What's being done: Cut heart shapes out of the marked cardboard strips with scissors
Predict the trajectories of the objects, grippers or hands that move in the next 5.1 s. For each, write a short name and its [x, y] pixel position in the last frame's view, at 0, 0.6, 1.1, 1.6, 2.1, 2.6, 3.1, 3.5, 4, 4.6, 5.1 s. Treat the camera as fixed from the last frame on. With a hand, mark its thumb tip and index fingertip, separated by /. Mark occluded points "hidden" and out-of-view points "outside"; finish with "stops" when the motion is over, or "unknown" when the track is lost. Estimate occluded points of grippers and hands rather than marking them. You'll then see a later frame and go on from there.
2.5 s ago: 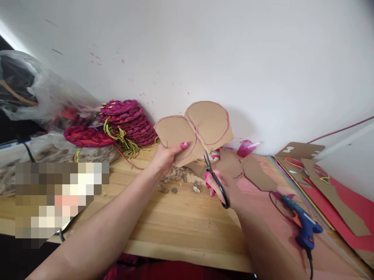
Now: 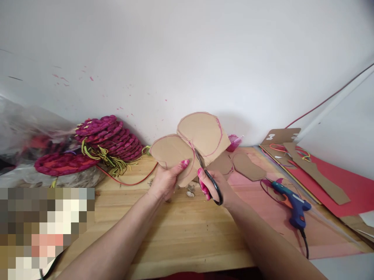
black-handled scissors: [207, 174] [206, 176] [197, 191] [197, 189] [194, 191] [195, 189] [196, 188] [194, 190] [196, 189] [195, 187] [195, 194]
cardboard piece with two heart outlines: [189, 146] [188, 150] [172, 165] [174, 167] [171, 168] [175, 171] [176, 171] [176, 172] [177, 172] [172, 166] [147, 166]
left hand: [190, 161]/[182, 151] [162, 142]/[162, 143] [172, 152]/[164, 153] [173, 152]/[164, 153] [169, 151]/[162, 156] [168, 148]/[157, 161] [169, 148]/[160, 161] [169, 148]/[160, 160] [172, 149]/[161, 161] [163, 144]/[159, 156] [153, 143]/[162, 152]
right hand: [195, 170]/[204, 189] [193, 176]/[206, 188] [182, 194]/[204, 199] [183, 195]/[202, 201] [181, 196]/[200, 202] [180, 191]/[198, 204] [181, 188]/[198, 206] [179, 189]/[198, 208] [180, 186]/[197, 206] [181, 188]/[196, 202] [182, 203]/[199, 203]

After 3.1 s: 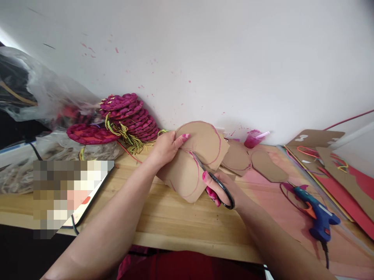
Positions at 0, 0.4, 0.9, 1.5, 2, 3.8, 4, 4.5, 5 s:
cardboard piece with two heart outlines: [193, 158] [192, 159] [193, 159] [189, 152] [163, 148] hidden [200, 145] [207, 154] [206, 155]
left hand: [189, 133]/[177, 145] [189, 133]/[178, 145] [191, 135]/[178, 146] [183, 128]/[176, 140] [172, 127]/[180, 137] unknown
right hand: [197, 175]/[212, 195] [196, 176]/[211, 197] [197, 173]/[210, 195] [200, 175]/[211, 191] [196, 190]/[213, 193] [198, 173]/[207, 189] [197, 176]/[206, 189] unknown

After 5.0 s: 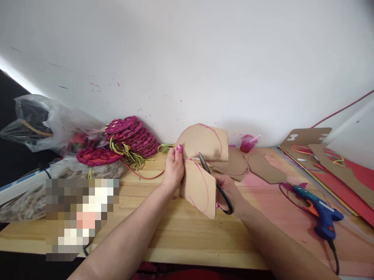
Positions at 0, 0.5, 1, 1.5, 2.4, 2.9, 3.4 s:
black-handled scissors: [215, 182] [240, 158] [217, 180] [207, 183] [249, 149] [259, 151] [263, 152]
cardboard piece with two heart outlines: [201, 163] [198, 165] [187, 175] [185, 171] [191, 150] [230, 158] [222, 148]
small stack of cardboard heart cutouts: [235, 163] [235, 163] [235, 163] [235, 163] [235, 163] [232, 171] [226, 157]
left hand: [180, 145]/[183, 153] [181, 146]/[181, 156] [169, 140]/[172, 151] [163, 137]/[166, 153] [187, 153]/[188, 148] [233, 156]/[229, 155] [223, 148]/[217, 142]
right hand: [198, 185]/[206, 194] [228, 154]/[230, 166] [200, 182]/[210, 189] [194, 187]/[204, 190] [242, 153]/[244, 155] [252, 152]/[249, 157] [258, 148]/[252, 152]

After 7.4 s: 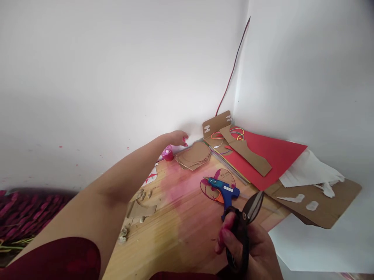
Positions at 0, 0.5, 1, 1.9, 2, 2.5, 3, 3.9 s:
black-handled scissors: [243, 224] [258, 230] [372, 232] outside outside outside outside outside
long cardboard strip marked with hearts: hidden hidden hidden hidden [249, 167] [250, 166] [257, 172] [224, 188]
pile of cardboard and red paper sheets: [272, 162] [272, 162] [272, 162] [276, 158] [281, 154] [286, 151] [291, 150] [282, 153]
left hand: [187, 149]/[189, 142] [165, 159]/[179, 157] [166, 158]/[179, 157] [225, 165]/[226, 162] [231, 166]/[231, 164] [239, 152]/[238, 153] [240, 148]/[237, 150] [192, 157]/[189, 155]
right hand: [221, 225]/[223, 228] [238, 229]/[238, 230] [330, 221]/[346, 230] [344, 207]/[353, 212] [354, 205]/[364, 209] [364, 202]/[370, 199] [364, 201]/outside [344, 200]/[366, 209]

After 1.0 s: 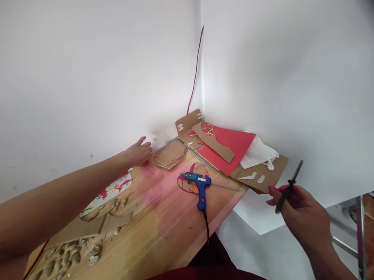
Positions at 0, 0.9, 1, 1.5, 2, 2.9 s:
black-handled scissors: [289, 187] [296, 181] [302, 180] [306, 176] [316, 172] [304, 175]
long cardboard strip marked with hearts: hidden hidden [216, 157] [218, 156] [223, 160] [193, 178]
pile of cardboard and red paper sheets: [231, 149] [234, 146] [237, 143] [239, 139] [242, 138] [238, 142]
left hand: [140, 160]/[154, 158] [197, 158]/[197, 156] [202, 158]/[202, 157] [208, 145]/[208, 146] [207, 141]/[207, 143] [162, 155]/[158, 154]
right hand: [268, 187]/[278, 191] [275, 175]/[282, 177] [279, 172]/[286, 174] [283, 169]/[288, 166] [283, 167]/[299, 170] [276, 170]/[288, 173]

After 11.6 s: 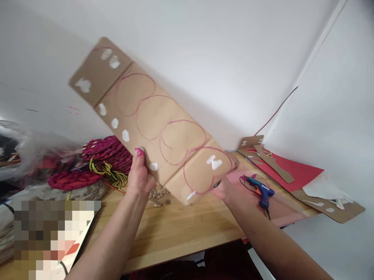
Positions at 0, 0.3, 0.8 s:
black-handled scissors: [217, 184] [206, 157] [204, 159]
long cardboard strip marked with hearts: [153, 122] [135, 121] [135, 135]
left hand: [139, 147]/[143, 142] [143, 145]/[141, 141] [153, 152]/[147, 146]
right hand: [203, 164]/[199, 167] [198, 156]/[199, 161] [195, 161]/[197, 165]

